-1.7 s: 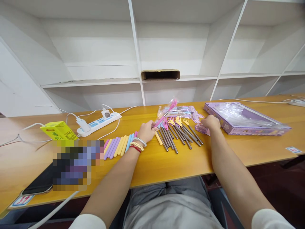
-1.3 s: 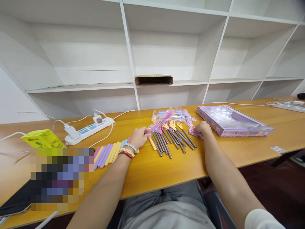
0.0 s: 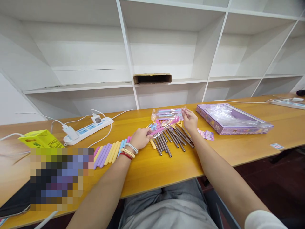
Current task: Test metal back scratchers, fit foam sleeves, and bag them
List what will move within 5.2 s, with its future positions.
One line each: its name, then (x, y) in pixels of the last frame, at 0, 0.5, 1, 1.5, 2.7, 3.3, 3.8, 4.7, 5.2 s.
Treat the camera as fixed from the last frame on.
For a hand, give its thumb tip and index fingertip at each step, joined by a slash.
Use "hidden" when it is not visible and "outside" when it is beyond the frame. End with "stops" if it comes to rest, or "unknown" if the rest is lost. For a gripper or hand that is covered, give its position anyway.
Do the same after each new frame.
pink label card: (184, 112) (187, 114) (185, 112) (186, 112) (184, 113) (183, 114) (180, 116) stops
right hand: (183, 112)/(181, 110) (188, 112)/(185, 113) (184, 112)/(182, 112) (186, 112)/(185, 111) (183, 113)/(188, 114) (185, 114)/(182, 111) (181, 118)/(182, 115) (183, 119)/(181, 118) (181, 118)/(181, 114)

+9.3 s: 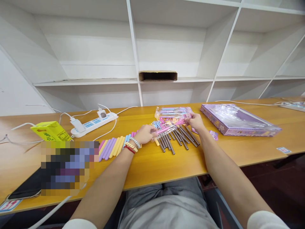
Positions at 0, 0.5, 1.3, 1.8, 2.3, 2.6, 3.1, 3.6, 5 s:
pink back scratcher in clear bag: (170, 127) (170, 126) (168, 126) (165, 112) (166, 106) (162, 109) (156, 111) (157, 112) (159, 120)
pink label card: (187, 119) (186, 118) (187, 117) (179, 97) (172, 83) (163, 85) (152, 89) (154, 91) (158, 102)
left hand: (158, 134)/(158, 134) (155, 133)/(155, 132) (156, 133)/(157, 132) (155, 127)/(154, 128) (163, 129)/(161, 127) (164, 131)/(161, 128) (161, 130)/(158, 130) (164, 130)/(160, 131) (165, 134)/(161, 134)
right hand: (184, 120)/(185, 119) (183, 120)/(184, 119) (183, 116)/(184, 118) (186, 111)/(186, 113) (162, 130)/(165, 134) (163, 130)/(168, 135) (162, 130)/(164, 134) (162, 131)/(169, 132) (164, 127)/(165, 121)

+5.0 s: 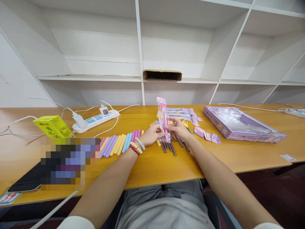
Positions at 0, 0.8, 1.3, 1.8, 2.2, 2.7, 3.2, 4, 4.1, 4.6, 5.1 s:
pink back scratcher in clear bag: (164, 120) (164, 123) (157, 126) (170, 109) (168, 110) (171, 110) (175, 110) stops
pink label card: (162, 102) (179, 115) hidden hidden hidden hidden hidden hidden hidden hidden hidden
empty clear plastic bag: hidden hidden hidden hidden hidden hidden hidden (228, 108) (222, 104) (168, 112) (152, 116)
left hand: (167, 134)/(163, 134) (159, 123)/(153, 123) (155, 119)/(153, 121) (148, 119)/(146, 120) (151, 121)/(150, 122) (153, 121)/(151, 122) (154, 126)/(154, 128) (155, 127)/(154, 129) (155, 127)/(154, 129) (151, 118)/(155, 122) (145, 122)/(144, 118)
right hand: (166, 127)/(167, 121) (175, 121)/(181, 124) (171, 128)/(168, 127) (181, 110)/(181, 108) (177, 111)/(176, 110) (180, 112)/(180, 111) (224, 113)/(225, 113) (229, 106)/(229, 107) (231, 98)/(232, 99) (177, 117)/(175, 115) (167, 135)/(163, 122)

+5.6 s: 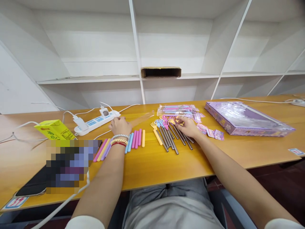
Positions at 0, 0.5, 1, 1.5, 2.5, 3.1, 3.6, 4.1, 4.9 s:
yellow foam sleeve: (143, 138) (143, 138) (143, 138) (143, 138) (158, 123) (161, 127) (160, 128) (160, 130) (155, 128)
metal back scratcher with yellow claw: (180, 132) (180, 132) (180, 132) (181, 132) (185, 119) (186, 119) (184, 121) (183, 122) (174, 120)
left hand: (127, 122)/(125, 118) (138, 122)/(136, 124) (142, 131)/(140, 133) (142, 129)/(139, 131) (159, 124)/(158, 124) (164, 128)/(163, 127) (163, 129)/(164, 126) (165, 131)/(166, 128) (160, 128)/(161, 129)
right hand: (178, 125)/(175, 120) (178, 125)/(177, 123) (179, 125)/(179, 125) (178, 128)/(181, 129) (185, 117)/(186, 117) (188, 116)/(186, 118) (186, 117)/(184, 119) (185, 119)/(184, 121) (194, 109)/(193, 113)

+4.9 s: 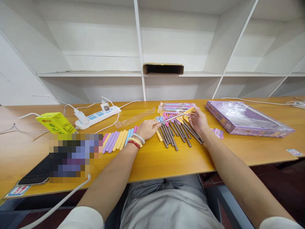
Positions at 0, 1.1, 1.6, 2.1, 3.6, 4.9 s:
metal back scratcher with yellow claw: (174, 117) (171, 120) (172, 121) (173, 120) (175, 120) (170, 122)
left hand: (160, 125)/(161, 126) (154, 125)/(152, 121) (156, 127)/(154, 125) unknown
right hand: (195, 107)/(193, 111) (187, 115)/(189, 116) (186, 116)/(188, 116) (187, 116)/(189, 115) (185, 116)/(189, 115) (183, 120)/(184, 119)

